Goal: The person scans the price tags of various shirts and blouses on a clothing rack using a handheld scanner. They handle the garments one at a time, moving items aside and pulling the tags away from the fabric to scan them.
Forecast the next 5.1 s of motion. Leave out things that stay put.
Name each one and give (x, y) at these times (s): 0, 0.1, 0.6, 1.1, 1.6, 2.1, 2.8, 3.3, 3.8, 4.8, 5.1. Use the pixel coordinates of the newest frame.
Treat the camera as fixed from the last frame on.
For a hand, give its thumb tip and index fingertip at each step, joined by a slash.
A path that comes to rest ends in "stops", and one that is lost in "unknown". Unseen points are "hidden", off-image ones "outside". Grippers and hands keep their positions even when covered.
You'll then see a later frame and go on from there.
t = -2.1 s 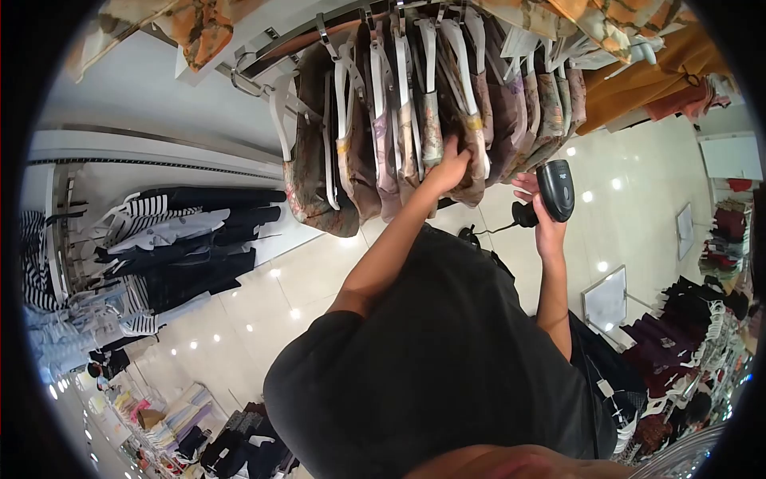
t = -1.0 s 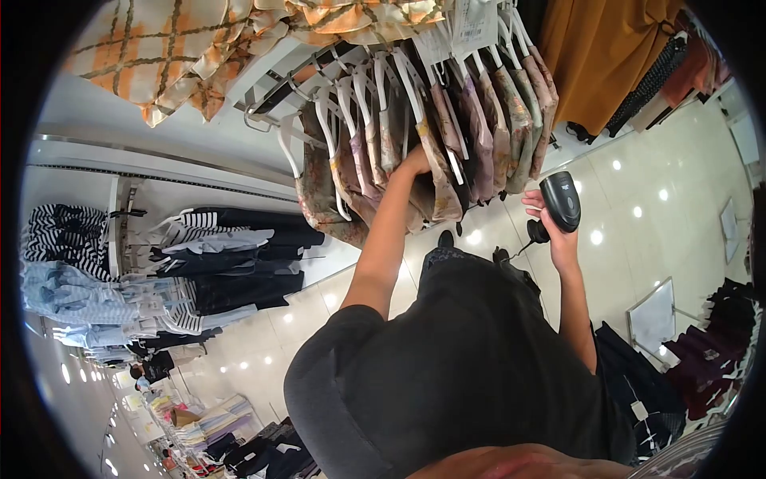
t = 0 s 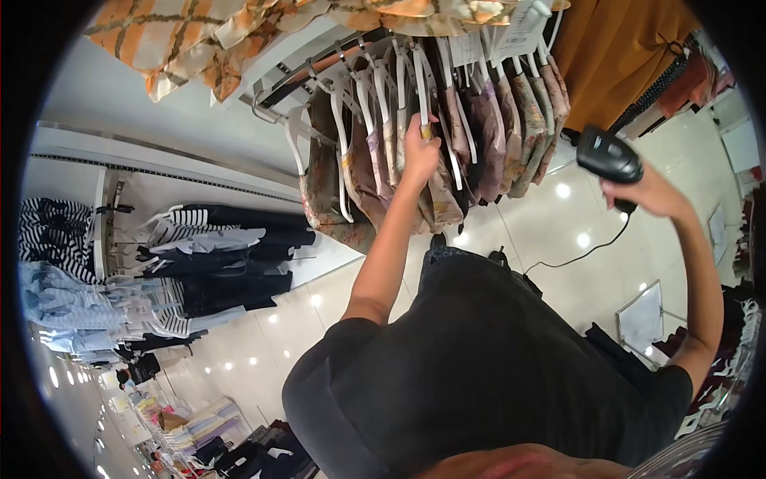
black handheld barcode scanner: (609, 157) (594, 192) (579, 227) (582, 236) (582, 263) (545, 323) (454, 406) (535, 380) (540, 421) (636, 309) (652, 279)
beige and yellow floral blouse set on hanger: (438, 180) (437, 182) (453, 155) (470, 190) (465, 251) (415, 324) (402, 409) (438, 397) (487, 377) (514, 375) (502, 324)
left hand: (435, 143)/(433, 123) (432, 146)/(432, 127) (472, 161)/(474, 133) (509, 210)/(511, 194) (449, 267)/(446, 223) (379, 352)/(382, 344) (388, 418)/(395, 414) (415, 423)/(423, 411) (453, 412)/(442, 409) (551, 351)/(545, 338) (593, 322)/(592, 319)
right hand: (605, 189)/(602, 171) (588, 220)/(586, 205) (564, 240)/(561, 238) (567, 248)/(562, 245) (567, 279)/(565, 274) (528, 338)/(526, 331) (456, 416)/(431, 403) (530, 392)/(514, 383) (539, 426)/(523, 420) (621, 326)/(612, 306) (637, 291)/(629, 279)

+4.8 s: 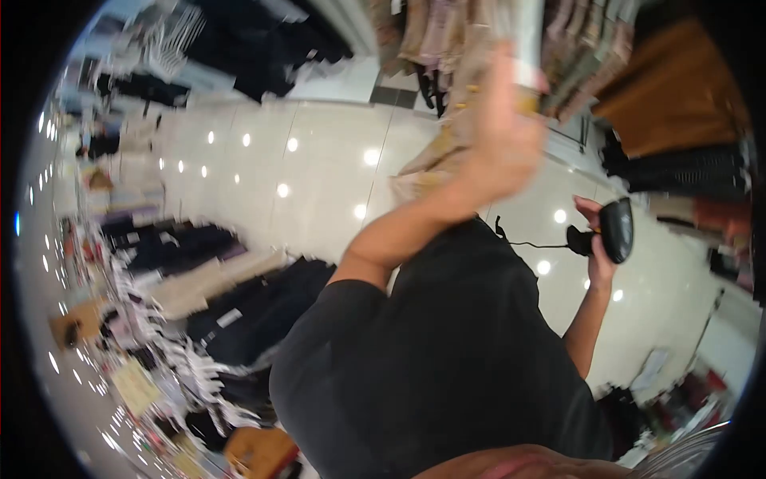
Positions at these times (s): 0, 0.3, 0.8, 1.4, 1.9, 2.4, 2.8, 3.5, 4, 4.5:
black handheld barcode scanner: (614, 231) (647, 197) (628, 149) (621, 178) (637, 166) (651, 190) (660, 169) (621, 91) (556, 12) outside
beige and yellow floral blouse set on hanger: (469, 120) (480, 94) (492, 50) (484, 48) (491, 54) (528, 64) (507, 45) (543, 12) (527, 12) (526, 4)
pale green floral blouse set on hanger: (502, 35) (502, 35) (502, 35) (502, 35) (502, 35) (502, 35) (502, 35) (502, 35) (483, 27) (479, 23)
left hand: (526, 122)/(530, 73) (582, 140)/(585, 115) (534, 148)/(547, 119) (462, 133)/(468, 113) (485, 91)/(493, 64) (518, 64)/(521, 39) (513, 26)/outside (559, 12)/outside outside outside
right hand: (591, 236)/(589, 213) (627, 201)/(622, 185) (608, 150)/(605, 137) (604, 171)/(607, 149) (622, 161)/(616, 148) (640, 184)/(636, 179) (646, 164)/(642, 154) (607, 88)/(605, 76) (540, 13)/(548, 12) outside

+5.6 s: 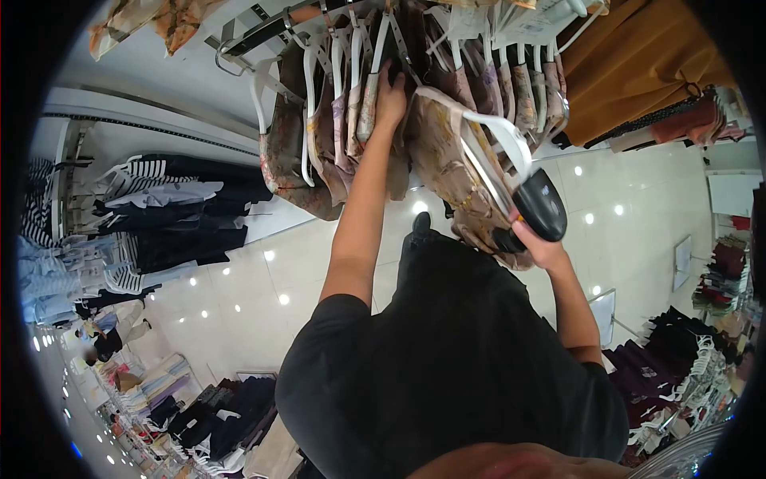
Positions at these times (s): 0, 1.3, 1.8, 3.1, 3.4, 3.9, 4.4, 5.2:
black handheld barcode scanner: (540, 206) (485, 206) (463, 142) (434, 76) (429, 49) (505, 203) (636, 255) (689, 210)
beige and yellow floral blouse set on hanger: (461, 168) (425, 162) (418, 126) (428, 128) (440, 125) (427, 128) stops
left hand: (401, 74)/(389, 59) (387, 122)/(381, 98) (394, 125)/(387, 99) (395, 128)/(395, 108) (398, 129)/(398, 109) (426, 166)/(430, 154) (579, 241)/(581, 231) (649, 163)/(649, 160)
right hand: (512, 225)/(513, 207) (453, 220)/(456, 206) (436, 153)/(442, 142) (409, 91)/(424, 75) (409, 62)/(423, 47) (492, 222)/(496, 197) (628, 260)/(627, 255) (683, 208)/(680, 209)

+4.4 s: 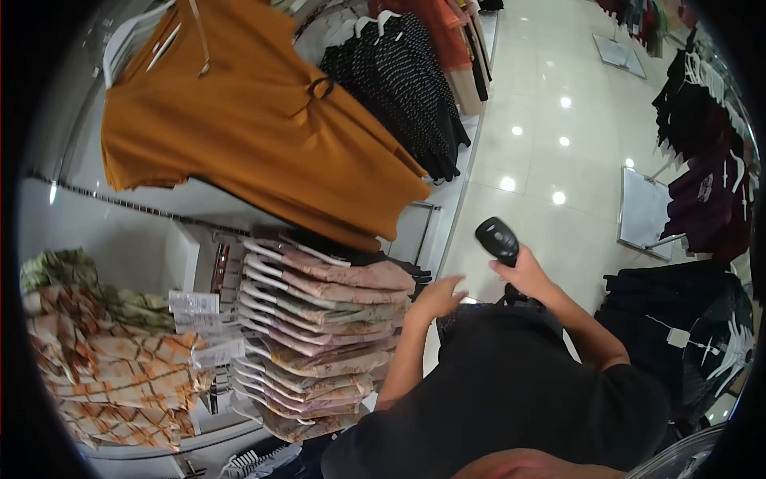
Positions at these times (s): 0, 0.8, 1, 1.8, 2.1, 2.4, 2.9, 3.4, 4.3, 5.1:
black handheld barcode scanner: (498, 241) (501, 90) (486, 60) (520, 8) outside outside outside outside outside outside
left hand: (462, 292)/(461, 278) (442, 132)/(441, 129) (430, 98)/(430, 96) (471, 8)/(471, 8) outside outside outside outside outside/(441, 0) outside
right hand: (489, 263)/(491, 255) (495, 102)/(496, 107) (480, 69)/(484, 75) (516, 11)/(520, 16) outside/(525, 2) outside outside outside outside outside

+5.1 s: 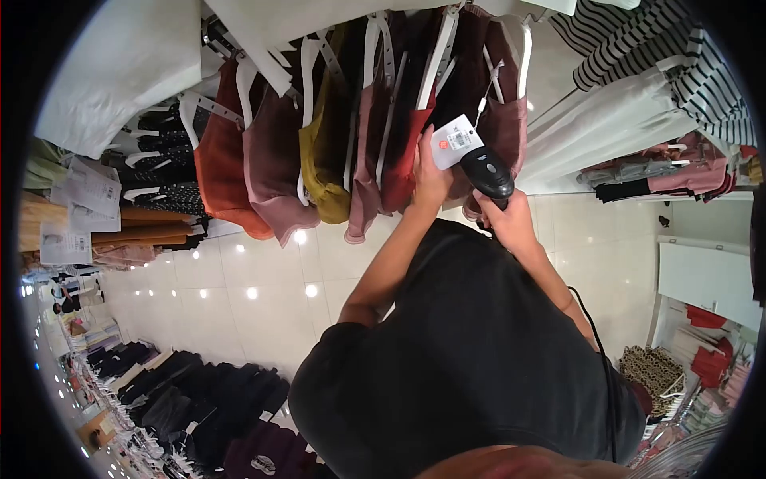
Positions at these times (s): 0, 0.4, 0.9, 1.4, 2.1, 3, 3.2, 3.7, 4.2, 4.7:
black handheld barcode scanner: (487, 174) (537, 216) (634, 307) (680, 242) (689, 219) (694, 264) (695, 263) (706, 204) (705, 172) (712, 198)
mauve blouse with price tag on hanger: (500, 132) (499, 154) (499, 154) (499, 154) (499, 154) (499, 154) (499, 154) hidden hidden hidden
pink collared shirt with price tag on hanger: hidden (691, 173) (691, 173) (691, 173) (691, 173) (691, 173) (691, 173) (687, 167) (704, 167) (710, 168)
left hand: (449, 158)/(430, 125) (450, 236)/(455, 215) (564, 258)/(569, 242) (627, 126)/(616, 113) (642, 192)/(640, 188) (702, 173)/(702, 167) (698, 164)/(697, 158) (689, 148)/(684, 145) (695, 153)/(693, 154) (693, 151)/(694, 158)
right hand: (477, 197)/(480, 202) (525, 234)/(532, 224) (627, 303)/(624, 301) (675, 256)/(670, 256) (686, 226)/(684, 231) (691, 265)/(689, 266) (692, 263)/(691, 261) (704, 206)/(703, 206) (704, 177)/(703, 174) (711, 208)/(712, 199)

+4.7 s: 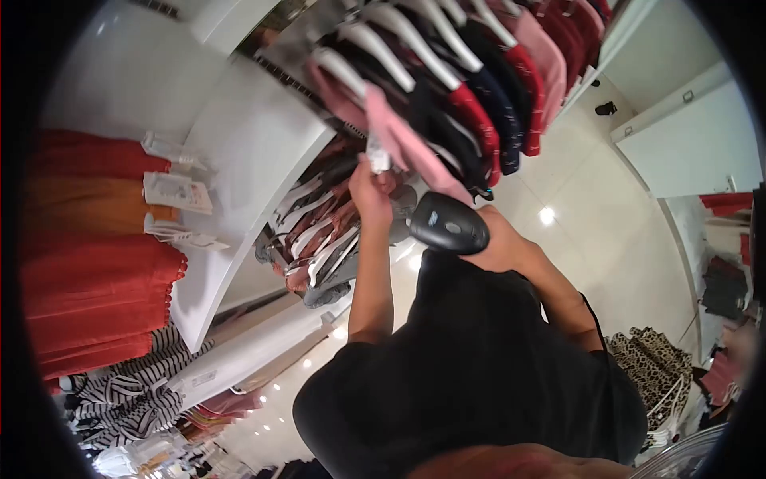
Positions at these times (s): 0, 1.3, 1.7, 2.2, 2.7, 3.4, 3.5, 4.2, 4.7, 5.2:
black handheld barcode scanner: (449, 224) (678, 139) (653, 68) (635, 49) (614, 62) (605, 42) (605, 42) (619, 50) (578, 57) (556, 58)
pink collared shirt with price tag on hanger: (405, 144) (477, 112) stops
dark red shirt with price tag on hanger: hidden (589, 5) (589, 5) (589, 5) (589, 5) (589, 5) (589, 5) (566, 14) (534, 23) (521, 35)
left hand: (361, 157)/(379, 160) (599, 63)/(600, 64) (578, 47)/(576, 45) (572, 56)/(568, 50) (582, 75)/(577, 73) (589, 57)/(578, 49) (593, 59)/(583, 49) (558, 37)/(535, 24) (512, 47)/(498, 44) (494, 58)/(475, 48)
right hand: (454, 257)/(447, 228) (669, 147)/(669, 145) (647, 79)/(647, 82) (635, 63)/(633, 66) (626, 78)/(619, 71) (612, 64)/(601, 60) (611, 62)/(600, 59) (625, 65)/(606, 63) (587, 77)/(576, 65) (563, 75)/(546, 53)

